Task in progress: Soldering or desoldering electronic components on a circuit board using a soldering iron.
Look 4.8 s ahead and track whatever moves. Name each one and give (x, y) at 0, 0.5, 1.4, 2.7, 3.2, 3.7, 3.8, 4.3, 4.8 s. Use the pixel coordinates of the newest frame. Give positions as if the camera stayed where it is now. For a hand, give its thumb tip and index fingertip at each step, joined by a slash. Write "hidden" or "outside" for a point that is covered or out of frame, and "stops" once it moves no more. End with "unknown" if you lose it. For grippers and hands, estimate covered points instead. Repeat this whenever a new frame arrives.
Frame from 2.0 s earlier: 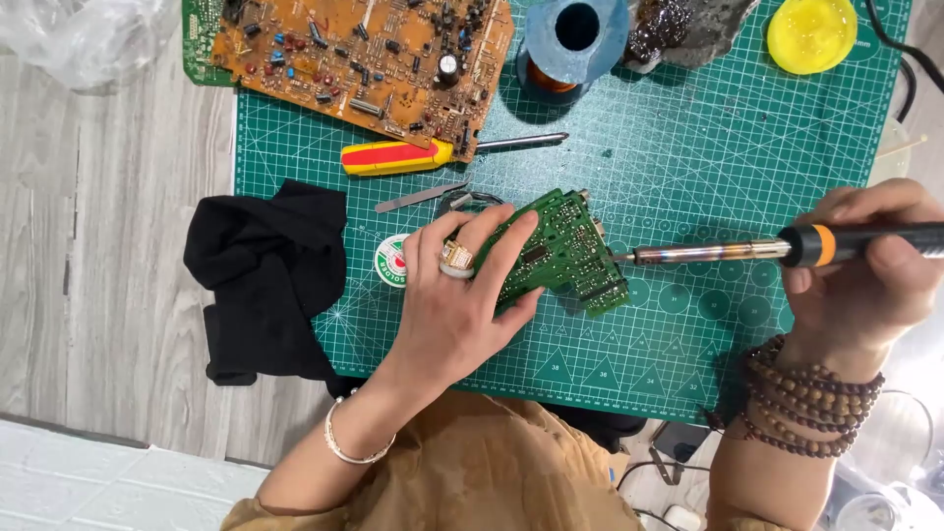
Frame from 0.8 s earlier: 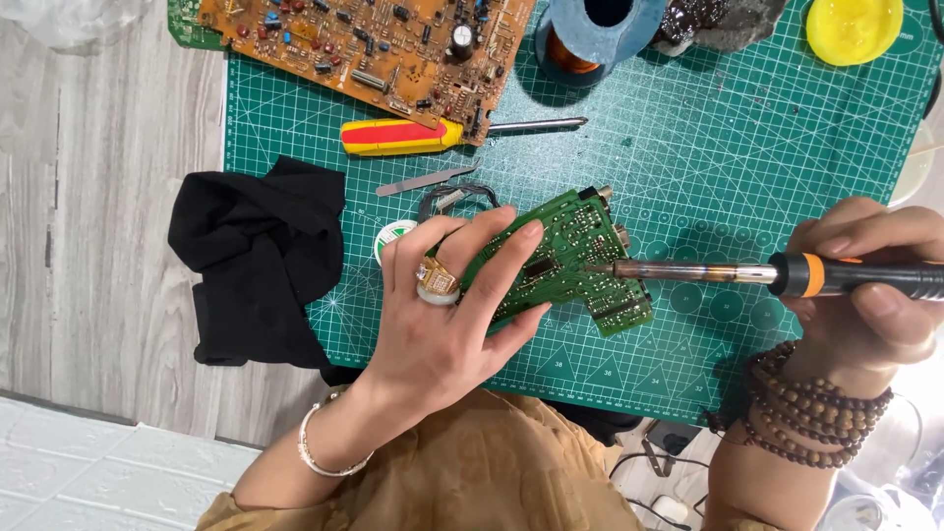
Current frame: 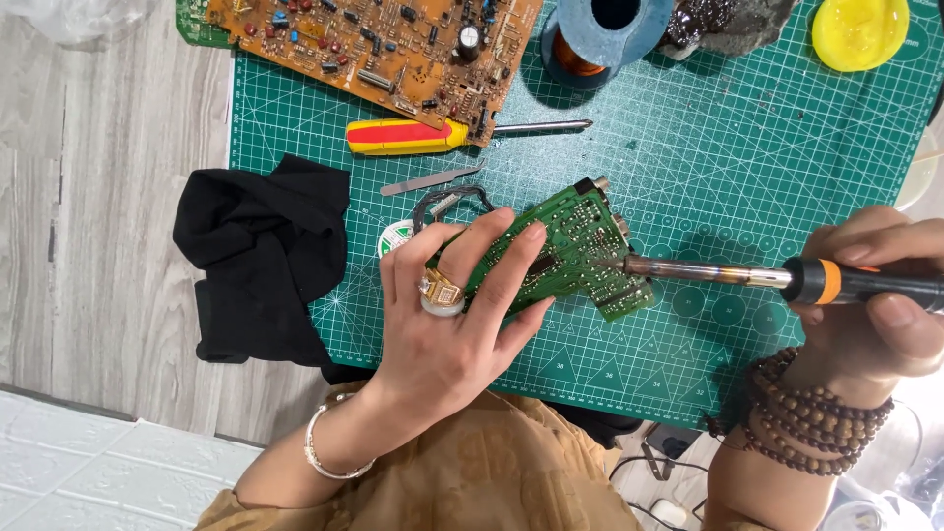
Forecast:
green L-shaped circuit board: (563, 252) (555, 223) (699, 122) hidden hidden hidden hidden hidden hidden
black and orange soldering iron: (814, 280) (860, 268) outside hidden hidden hidden hidden hidden hidden
left hand: (537, 290)/(540, 230) (563, 272)/(489, 166) (638, 360)/(631, 187) unknown
right hand: (880, 301)/(862, 261) outside/(906, 250) outside unknown

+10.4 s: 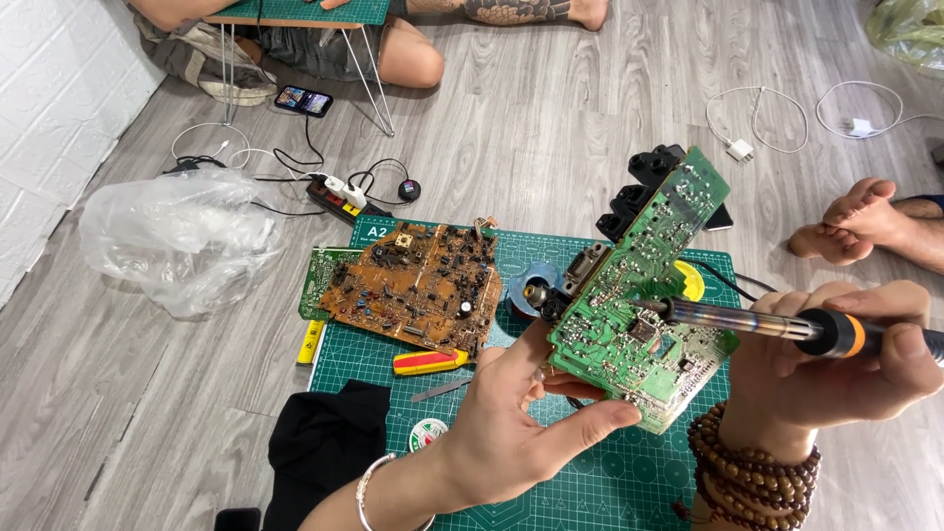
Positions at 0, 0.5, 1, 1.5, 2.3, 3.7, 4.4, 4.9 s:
green L-shaped circuit board: (640, 299) (641, 299) (642, 299) (639, 299) (639, 300) (628, 287) (621, 285) (630, 330)
black and orange soldering iron: (835, 335) (836, 328) (821, 323) (821, 320) (815, 318) (803, 314) (877, 323) (868, 248)
left hand: (626, 421)/(616, 347) (626, 421)/(616, 344) (629, 422)/(620, 341) (627, 421)/(617, 344) (625, 421)/(616, 344) (623, 410)/(613, 343) (602, 376)/(605, 335) (553, 332)/(582, 280)
right hand: (915, 334)/(857, 319) (933, 335)/(837, 319) (918, 323)/(818, 324) (914, 315)/(813, 329) (905, 311)/(813, 322) (883, 304)/(805, 339) outside/(815, 367) (857, 292)/(866, 271)

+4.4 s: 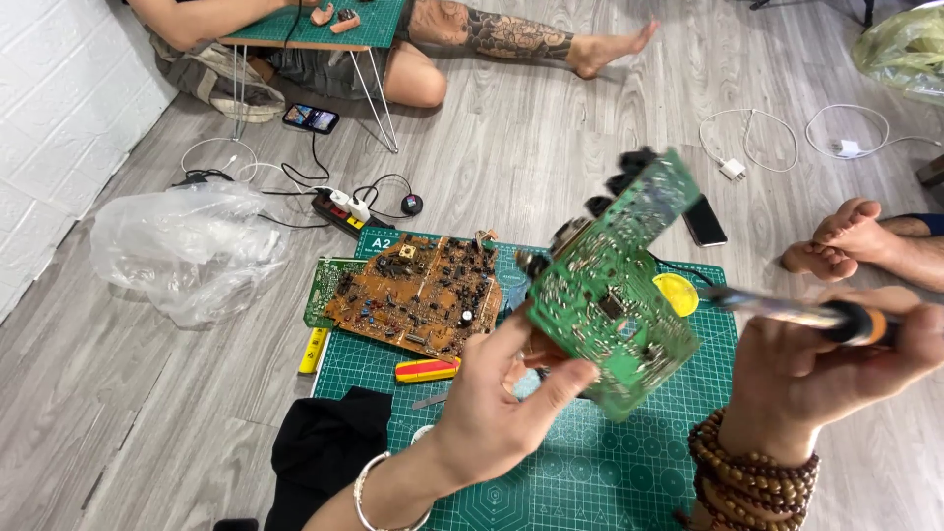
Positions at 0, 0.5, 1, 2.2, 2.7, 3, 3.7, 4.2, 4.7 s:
green L-shaped circuit board: (612, 288) (623, 333) (608, 328) (608, 329) (609, 330) (608, 329) (606, 329) (606, 328) (588, 313)
black and orange soldering iron: (855, 323) (847, 253) (784, 259) (784, 265) (782, 266) (779, 267) (776, 267) (799, 263) (904, 373)
left hand: (594, 375)/(598, 336) (548, 334)/(576, 284) (593, 355)/(571, 277) (602, 359)/(557, 280) (602, 355)/(557, 279) (601, 359)/(556, 280) (599, 354)/(557, 279) (596, 352)/(558, 281) (580, 340)/(534, 270)
right hand: outside/(800, 367) (838, 295)/(847, 275) (748, 289)/(768, 285) (737, 283)/(708, 291) (755, 297)/(772, 292) (752, 295)/(765, 294) (746, 295)/(761, 292) (773, 291)/(795, 279) (940, 366)/(895, 390)

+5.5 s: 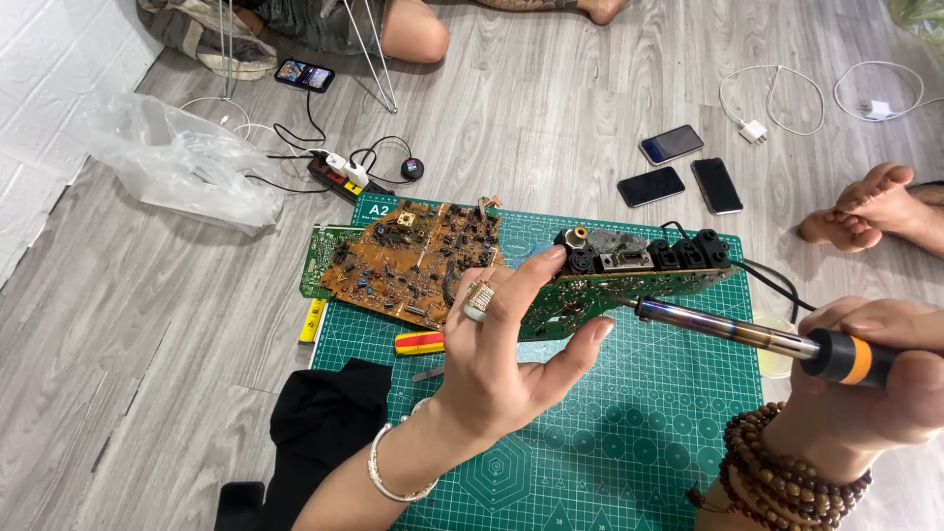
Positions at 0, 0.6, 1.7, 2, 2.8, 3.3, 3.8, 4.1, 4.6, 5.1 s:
black and orange soldering iron: (844, 358) (838, 359) (824, 371) (851, 375) (837, 378) (839, 378) (838, 389) (832, 408) (820, 424) (878, 422)
right hand: (925, 360)/(861, 330) (921, 365)/(857, 333) (897, 383)/(854, 353) (934, 392)/(872, 351) (913, 389)/(856, 353) (917, 389)/(859, 352) (923, 412)/(862, 365) (916, 442)/(868, 388) (893, 466)/(863, 401) (934, 419)/(905, 395)

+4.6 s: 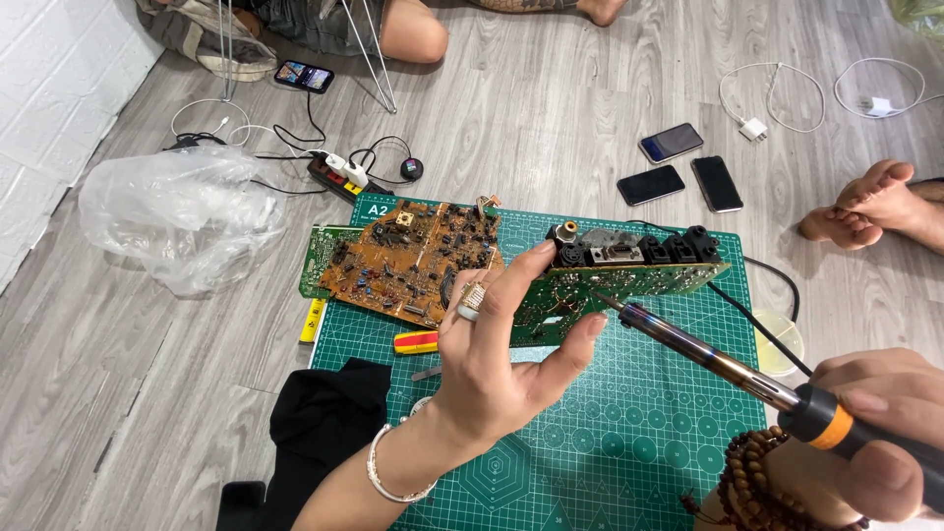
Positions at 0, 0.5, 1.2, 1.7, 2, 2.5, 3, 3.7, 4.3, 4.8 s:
green L-shaped circuit board: (596, 286) (596, 286) (593, 289) (593, 289) (592, 293) (615, 320) (629, 322) stops
black and orange soldering iron: (822, 420) (880, 418) (925, 396) (943, 348) outside outside outside (871, 416) stops
left hand: (596, 318)/(541, 253) (595, 316)/(536, 250) (595, 321)/(533, 236) (592, 322)/(537, 235) (588, 320)/(550, 228) (612, 355)/(565, 253) (619, 356)/(577, 260) stops
right hand: (894, 462)/(864, 397) (937, 414)/(907, 391) (914, 324)/(873, 371) outside/(913, 351) outside outside outside (921, 414)/(906, 389) (880, 413)/(903, 389) (913, 409)/(901, 386)

